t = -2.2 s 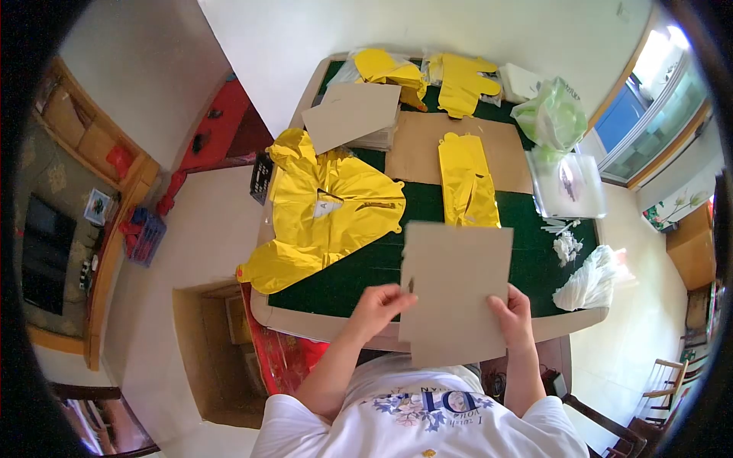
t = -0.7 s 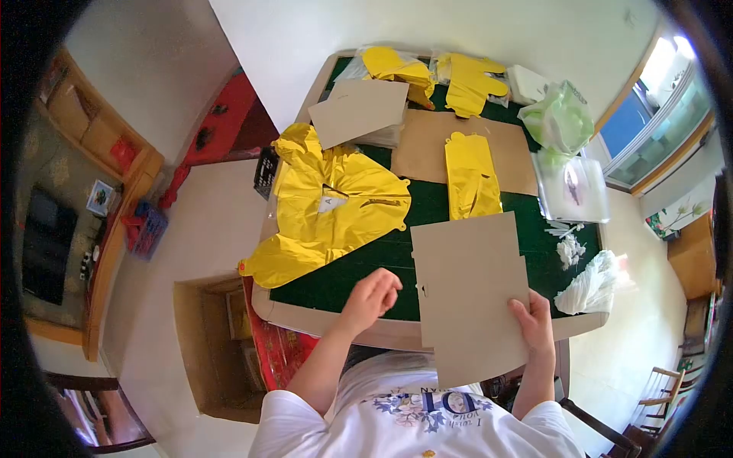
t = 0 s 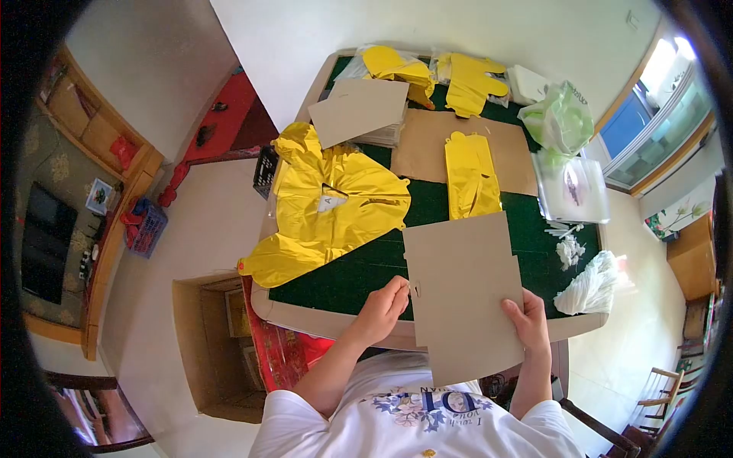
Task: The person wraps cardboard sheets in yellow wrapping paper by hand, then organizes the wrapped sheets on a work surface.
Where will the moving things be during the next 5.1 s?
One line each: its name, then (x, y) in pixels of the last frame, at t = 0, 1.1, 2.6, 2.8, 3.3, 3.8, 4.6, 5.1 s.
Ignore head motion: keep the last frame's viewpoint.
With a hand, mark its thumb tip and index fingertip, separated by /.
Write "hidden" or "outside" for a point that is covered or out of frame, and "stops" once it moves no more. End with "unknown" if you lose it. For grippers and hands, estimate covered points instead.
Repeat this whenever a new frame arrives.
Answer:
grey cardboard sheet with hang slot: (463, 292) (455, 300) (474, 180) (478, 221) (560, 208) (555, 208) (535, 197) (487, 233)
yellow foil wrapping piece: (472, 179) (472, 179) (472, 179) (472, 179) (483, 225) (487, 224) (483, 226) (484, 175)
grey cardboard sheet: (475, 366) (470, 368) (357, 111) stops
left hand: (406, 290)/(409, 294) (396, 267)/(398, 277) (412, 209)/(410, 196) (443, 227)/(445, 223) (486, 220)/(486, 216) (434, 179)/(438, 175) (455, 296)/(467, 285) (431, 250)/(433, 236)
right hand: (504, 301)/(498, 295) (496, 309)/(492, 298) (499, 207)/(498, 202) (517, 240)/(515, 234) (560, 248)/(558, 240) (562, 250)/(557, 241) (548, 249)/(550, 238) (522, 262)/(518, 253)

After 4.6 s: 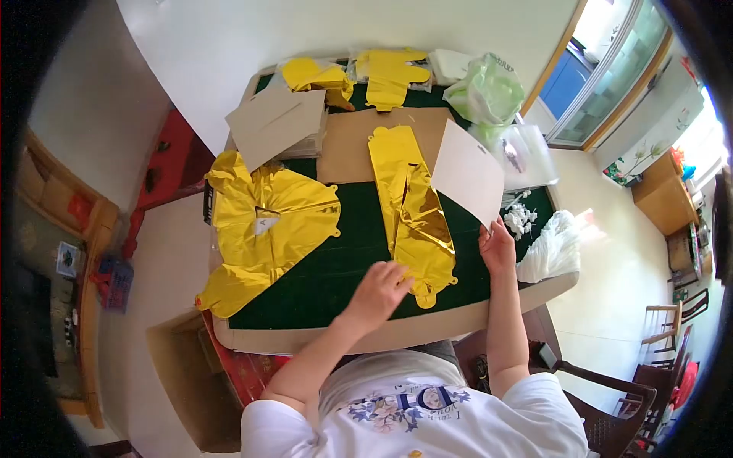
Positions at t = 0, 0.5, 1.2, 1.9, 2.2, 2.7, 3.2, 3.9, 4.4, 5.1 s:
grey cardboard sheet with hang slot: (468, 174) (424, 221) (417, 218) (415, 227) (415, 224) (413, 220) (412, 218) (416, 219) stops
yellow foil wrapping piece: (413, 215) (403, 165) (404, 162) (411, 169) (409, 162) (409, 162) (409, 162) (406, 160) (410, 165) (418, 226)
left hand: (400, 291)/(410, 278) (364, 250)/(363, 236) (401, 258)/(402, 238) (396, 265)/(399, 245) (397, 261)/(400, 242) (410, 234)/(409, 214) (413, 236)/(408, 213) stops
right hand: (494, 223)/(493, 212) (467, 242)/(462, 234) (459, 260)/(455, 263) (443, 287)/(446, 295) (454, 240)/(453, 222) (449, 237)/(448, 218) (449, 234)/(450, 214) (415, 151)/(432, 139) (429, 166)/(427, 159) (431, 199)/(421, 189)

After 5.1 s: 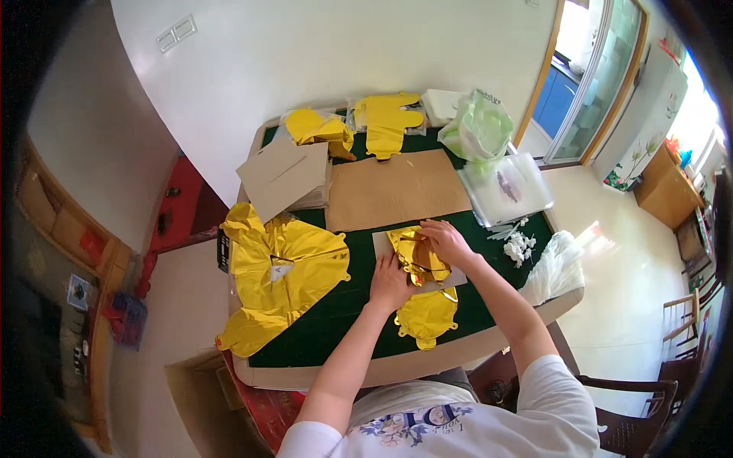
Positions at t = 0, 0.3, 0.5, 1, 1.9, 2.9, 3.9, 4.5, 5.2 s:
grey cardboard sheet with hang slot: (419, 263) (419, 263) (420, 261) (420, 261) (418, 261) (418, 262) (421, 264) (492, 301) (420, 309)
left hand: (417, 279)/(409, 252) (418, 280)/(409, 254) (418, 280)/(410, 253) (418, 280)/(410, 252) (411, 275)/(403, 248) (411, 258)/(408, 239) (408, 259)/(406, 240) unknown
right hand: (432, 239)/(422, 231) (447, 230)/(443, 221) (442, 233)/(436, 225) (436, 231)/(438, 221) (427, 246)/(421, 232) (431, 245)/(425, 235) (445, 231)/(447, 227) (520, 246)/(519, 245) (428, 221)/(430, 219)

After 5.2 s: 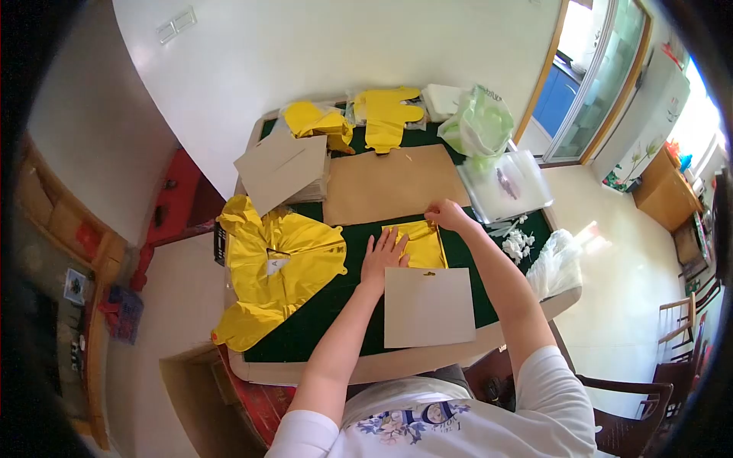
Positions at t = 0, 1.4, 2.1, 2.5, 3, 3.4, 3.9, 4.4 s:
grey cardboard sheet with hang slot: (428, 307) (428, 307) (428, 307) (428, 307) (415, 308) (409, 286) (416, 297) (418, 292)
yellow foil wrapping piece: (417, 247) (417, 248) (410, 239) (410, 241) (411, 244) (409, 233) (410, 238) (408, 229)
left hand: (407, 255)/(403, 235) (408, 255)/(404, 235) (383, 241)/(379, 221) (375, 275)/(374, 256) (403, 357)/(418, 338) (409, 337)/(416, 316) (427, 336)/(431, 302) (384, 281)/(378, 273)
right hand: (426, 216)/(428, 214) (441, 224)/(432, 212) (418, 215)/(416, 212) (414, 206)/(413, 203) (414, 205)/(414, 201) (414, 205)/(413, 202) (414, 205)/(414, 203) (420, 192)/(421, 187)

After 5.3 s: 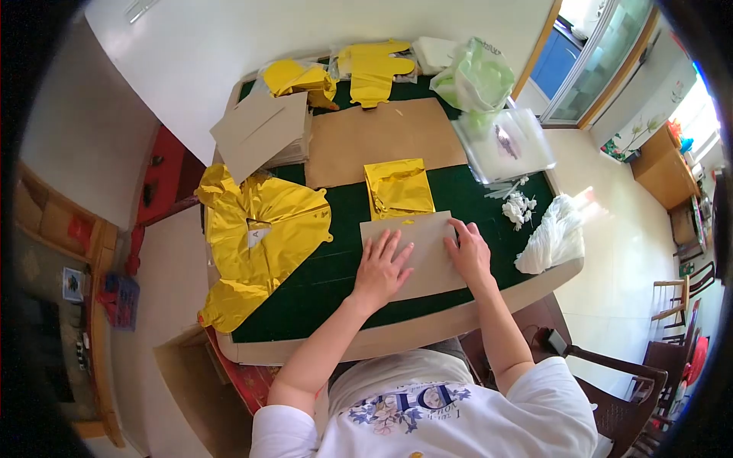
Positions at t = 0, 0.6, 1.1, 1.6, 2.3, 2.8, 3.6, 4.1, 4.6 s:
grey cardboard sheet with hang slot: (413, 256) (410, 255) (410, 255) (404, 258) (401, 257) (398, 257) (396, 257) (409, 255) (413, 259)
left hand: (410, 270)/(410, 246) (407, 270)/(410, 244) (407, 270)/(410, 245) (407, 271)/(410, 246) (409, 270)/(410, 245) (408, 271)/(409, 244) (409, 272)/(410, 246) (409, 271)/(404, 242) (376, 162)/(373, 156)
right hand: (448, 241)/(453, 220) (438, 245)/(435, 225) (437, 245)/(435, 226) (439, 227)/(437, 212) (370, 166)/(377, 158) (379, 167)/(380, 163) (403, 227)/(390, 211) (433, 236)/(430, 216) (433, 237)/(430, 218)

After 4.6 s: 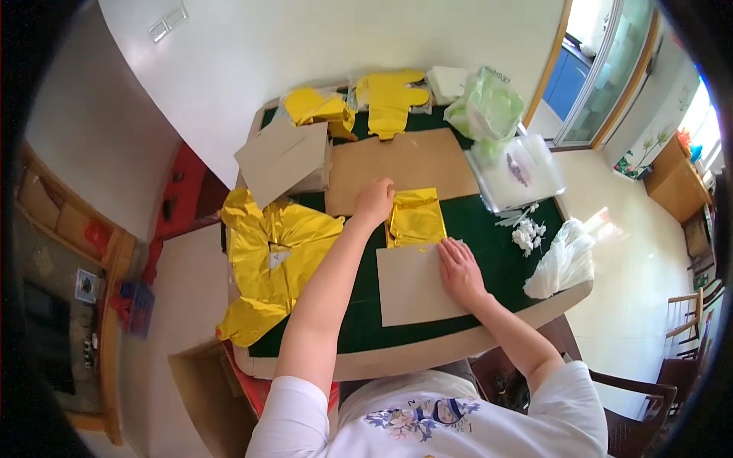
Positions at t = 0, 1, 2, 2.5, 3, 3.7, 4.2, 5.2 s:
grey cardboard sheet with hang slot: (423, 284) (425, 283) (424, 295) (424, 292) (423, 293) (424, 289) (426, 299) (494, 209)
yellow foil wrapping piece: (415, 218) (416, 215) (421, 280) (423, 280) (422, 280) (425, 276) stops
left hand: (392, 192)/(389, 186) (408, 201)/(404, 195) (418, 277)/(417, 257) (431, 252)/(428, 241) (433, 248)/(430, 246) (420, 271)/(418, 253) (416, 277)/(412, 253) (412, 273)/(413, 252)
right hand: (444, 264)/(442, 246) (451, 265)/(452, 242) (464, 253)/(463, 236) (457, 249)/(461, 243) (455, 252)/(462, 247) (451, 243)/(456, 239) (446, 259)/(442, 242) (545, 192)/(545, 190)

